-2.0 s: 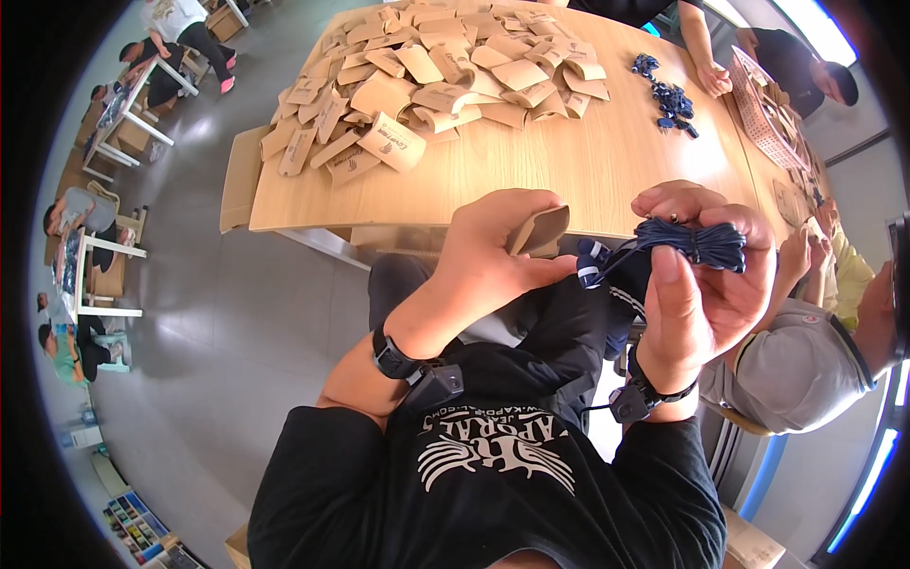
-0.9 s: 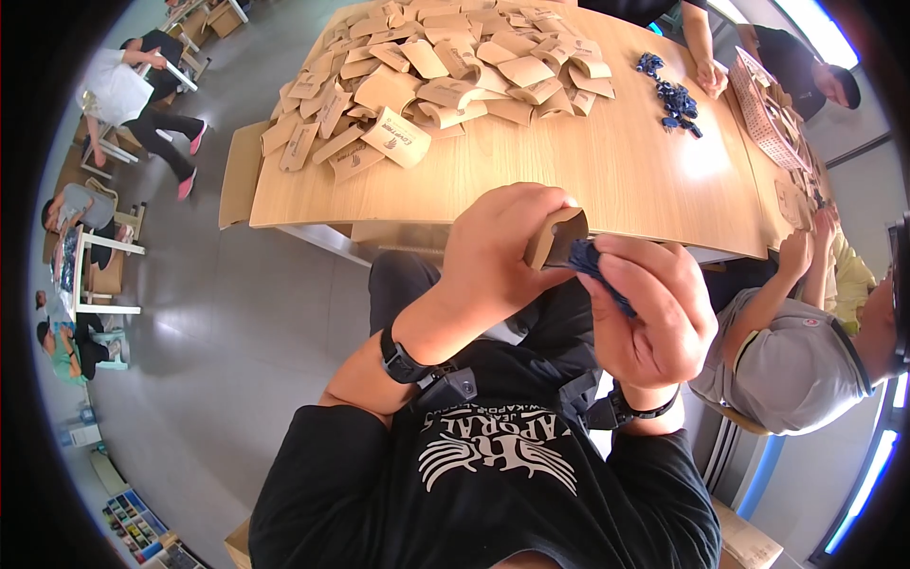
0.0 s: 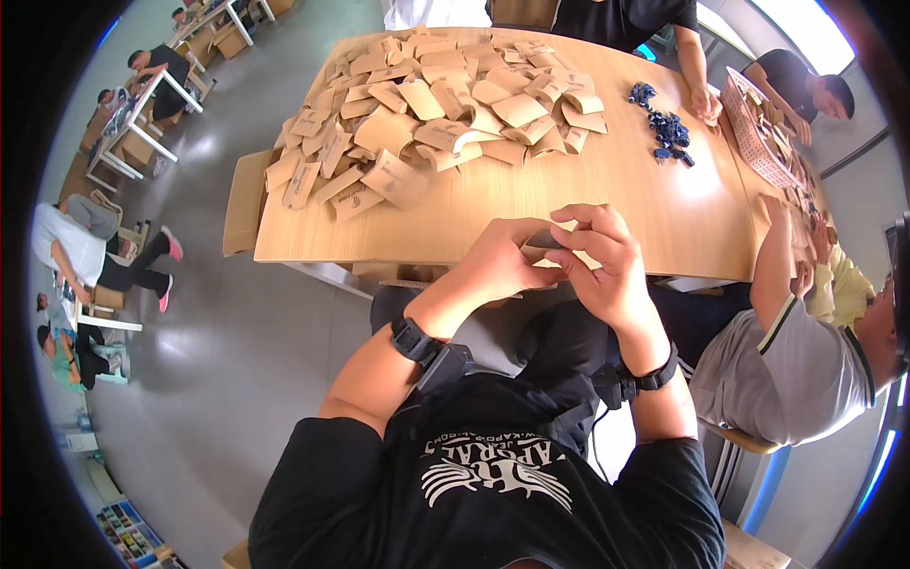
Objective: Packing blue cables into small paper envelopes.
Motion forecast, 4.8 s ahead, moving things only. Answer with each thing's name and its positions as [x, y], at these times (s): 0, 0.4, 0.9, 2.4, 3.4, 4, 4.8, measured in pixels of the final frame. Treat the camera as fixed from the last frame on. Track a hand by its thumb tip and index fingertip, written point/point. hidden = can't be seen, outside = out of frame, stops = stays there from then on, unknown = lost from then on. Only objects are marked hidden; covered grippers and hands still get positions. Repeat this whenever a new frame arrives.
brown paper envelope: [540, 243] [547, 231] [543, 232] [547, 246] [479, 322] hidden hidden
brown paper envelope: [395, 179] [395, 179] [395, 179] [395, 179] [395, 179] [390, 178] [512, 237]
left hand: [560, 275]/[566, 242] [560, 254]/[568, 225] [553, 249]/[560, 236] [542, 256]/[564, 215] [501, 303]/[494, 307] [425, 221]/[440, 213] [480, 243]/[479, 200]
right hand: [556, 258]/[555, 235] [551, 243]/[546, 227] [552, 242]/[550, 227] [540, 265]/[547, 217] [544, 284]/[545, 246] [419, 229]/[412, 180] [546, 252]/[535, 233]

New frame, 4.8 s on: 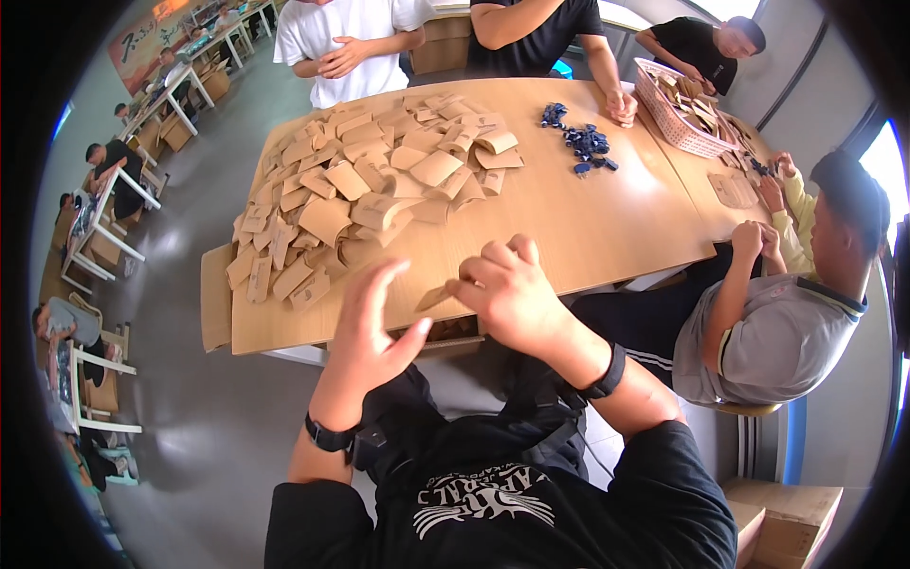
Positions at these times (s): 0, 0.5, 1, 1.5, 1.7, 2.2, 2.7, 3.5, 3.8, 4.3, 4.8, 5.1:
brown paper envelope: [435, 297] [478, 281] [463, 273] [465, 275] [465, 274] [456, 274] [453, 270] [494, 273] [493, 306] [451, 322] [447, 337] [451, 340]
coiled blue cable: hidden hidden hidden [590, 155] [591, 140] [614, 91] [617, 99] [559, 221] [535, 273] [504, 307] [500, 315] [501, 325]
left hand: [415, 307]/[402, 270] [494, 293]/[487, 276] [485, 285]/[476, 274] [487, 288]/[481, 272] [486, 289]/[480, 270] [481, 286]/[476, 267] [478, 279]/[471, 266] [534, 273]/[516, 246] [534, 310]/[521, 273] [496, 329]/[492, 289] [483, 332]/[482, 302] [484, 332]/[486, 312]
right hand: [477, 299]/[461, 285] [533, 225]/[539, 212] [588, 174]/[593, 161] [580, 172]/[587, 166] [587, 142]/[593, 143] [626, 70]/[611, 83] [604, 92]/[605, 88] [534, 227]/[544, 219] [533, 286]/[523, 248] [521, 325]/[522, 271] [511, 322]/[509, 298] [501, 335]/[512, 315]

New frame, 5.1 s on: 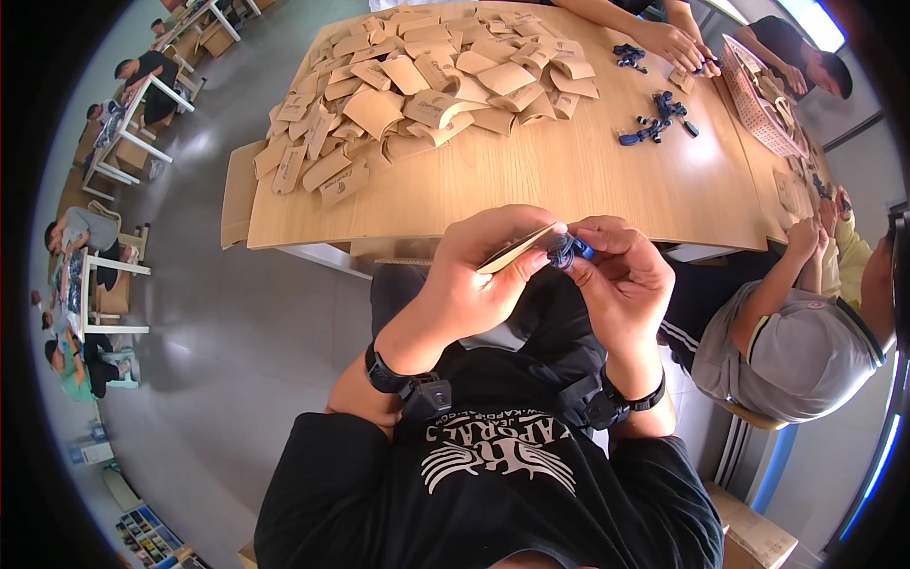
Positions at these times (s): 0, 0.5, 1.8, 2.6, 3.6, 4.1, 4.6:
brown paper envelope: [516, 249] [523, 248] [551, 272] [549, 278] [556, 288] [555, 276] [556, 273]
coiled blue cable: [566, 249] [591, 262] [628, 267] [611, 272] [610, 288] [622, 302] [612, 285]
left hand: [546, 252]/[554, 230] [563, 272]/[558, 227] [568, 299]/[574, 259] [577, 308]/[576, 268] [579, 330]/[582, 287] [574, 324]/[576, 271] [575, 318]/[571, 274]
right hand: [561, 262]/[579, 242] [575, 266]/[590, 238] [597, 272]/[649, 251] [581, 262]/[618, 246] [583, 296]/[612, 270] [595, 308]/[635, 290] [588, 277]/[616, 260]

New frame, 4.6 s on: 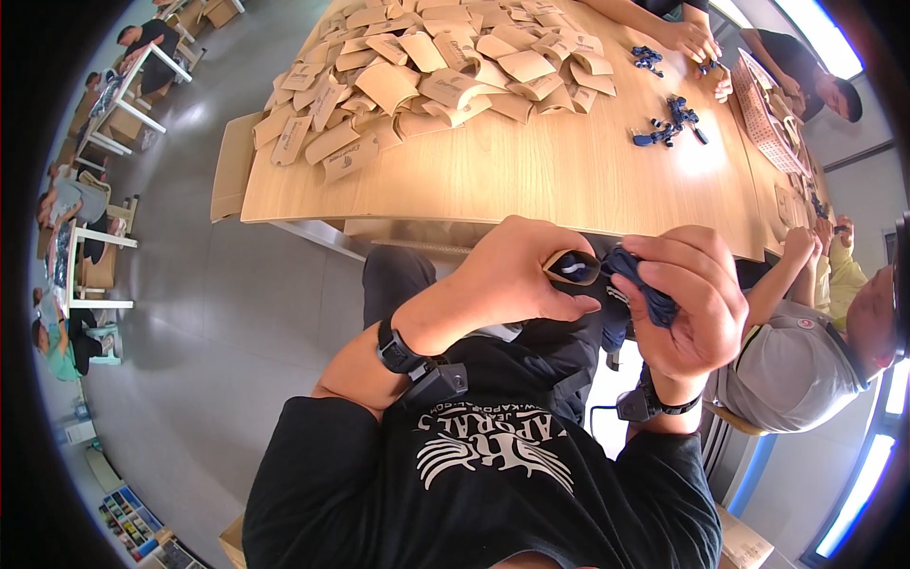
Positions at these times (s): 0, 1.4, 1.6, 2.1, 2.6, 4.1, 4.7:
brown paper envelope: [570, 267] [574, 263] [563, 257] [553, 232] [555, 213] [546, 198] [551, 196]
coiled blue cable: [638, 284] [609, 279] [586, 278] [573, 240] [567, 207] hidden hidden
left hand: [587, 314]/[585, 269] [592, 314]/[596, 266] [583, 305]/[587, 258] [569, 268]/[578, 232] [571, 249]/[576, 217] [563, 228]/[565, 208] [566, 218]/[565, 205]
right hand: [613, 274]/[647, 261] [611, 296]/[610, 261] [615, 296]/[599, 259] [597, 261]/[584, 228] [590, 241]/[586, 214] [557, 219]/[554, 205] [560, 209]/[574, 202]

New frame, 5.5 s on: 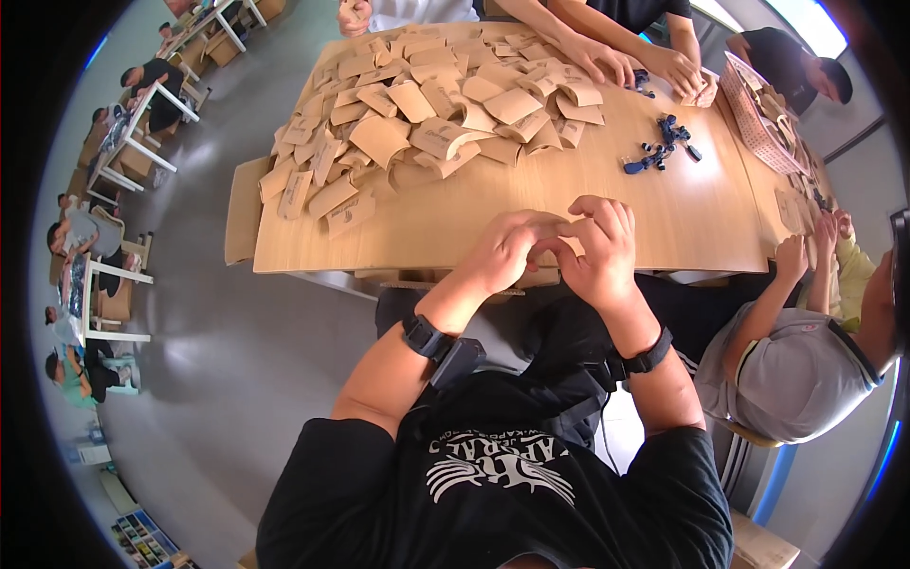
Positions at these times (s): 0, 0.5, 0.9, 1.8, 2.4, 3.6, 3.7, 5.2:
brown paper envelope: [552, 238] [547, 240] [541, 245] [489, 302] [464, 299] hidden hidden hidden
brown paper envelope: [441, 138] [441, 138] [441, 138] [441, 138] [441, 138] [527, 198] [525, 216] [496, 235]
coiled blue cable: [648, 161] [648, 161] [648, 161] [648, 161] [648, 161] [648, 161] [648, 161] [669, 122]
left hand: [537, 227]/[562, 228] [539, 245]/[558, 215] [558, 287]/[562, 250] [516, 329]/[508, 316] [485, 318]/[475, 308] [485, 287]/[496, 282] [490, 302]/[502, 294] [526, 239]/[527, 227]
right hand: [560, 241]/[565, 236] [544, 253]/[547, 222] [541, 282]/[538, 269] [529, 325]/[535, 257] [494, 196]/[493, 170] [528, 214]/[536, 211] [528, 232]/[536, 229] [665, 113]/[667, 111]

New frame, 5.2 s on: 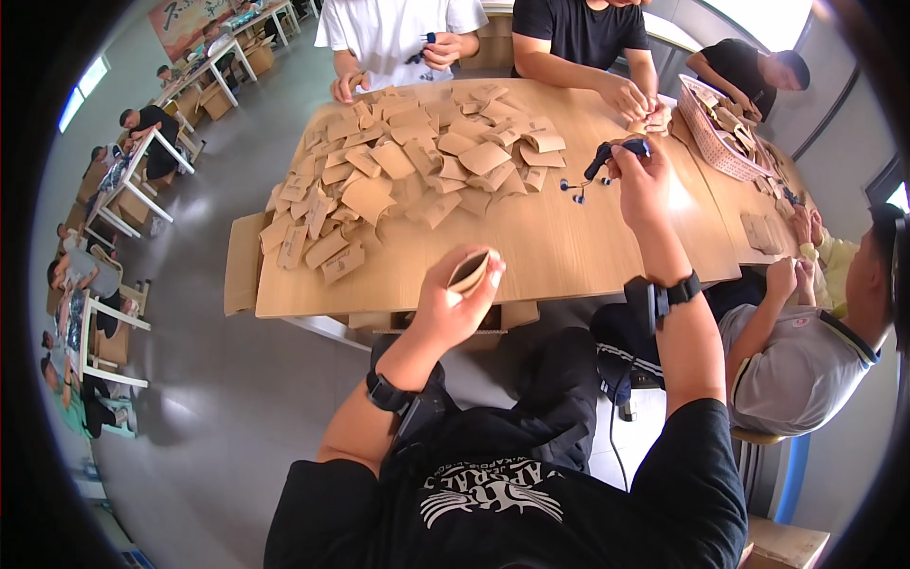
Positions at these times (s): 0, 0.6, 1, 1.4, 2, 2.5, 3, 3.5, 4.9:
brown paper envelope: [469, 272] [481, 268] [486, 292] [494, 295] [523, 313] [520, 300] [527, 310] [529, 317] [510, 268]
coiled blue cable: [614, 154] [543, 270] [545, 287] [570, 288] [598, 293] [568, 354] [573, 332] [544, 328] hidden
left hand: [496, 274]/[496, 263] [529, 277]/[519, 248] [526, 291]/[523, 266] [523, 295]/[525, 268] [557, 329]/[548, 304] [551, 312]/[529, 283] [554, 328]/[537, 287] [549, 348]/[545, 306] [514, 280]/[525, 273]
right hand: [613, 146]/[615, 144] [569, 263]/[565, 249] [545, 305]/[550, 280] [561, 296]/[570, 266] [567, 304]/[605, 270] [543, 349]/[563, 351] [559, 325]/[570, 317] [561, 344]/[540, 319] [509, 277]/[514, 268]

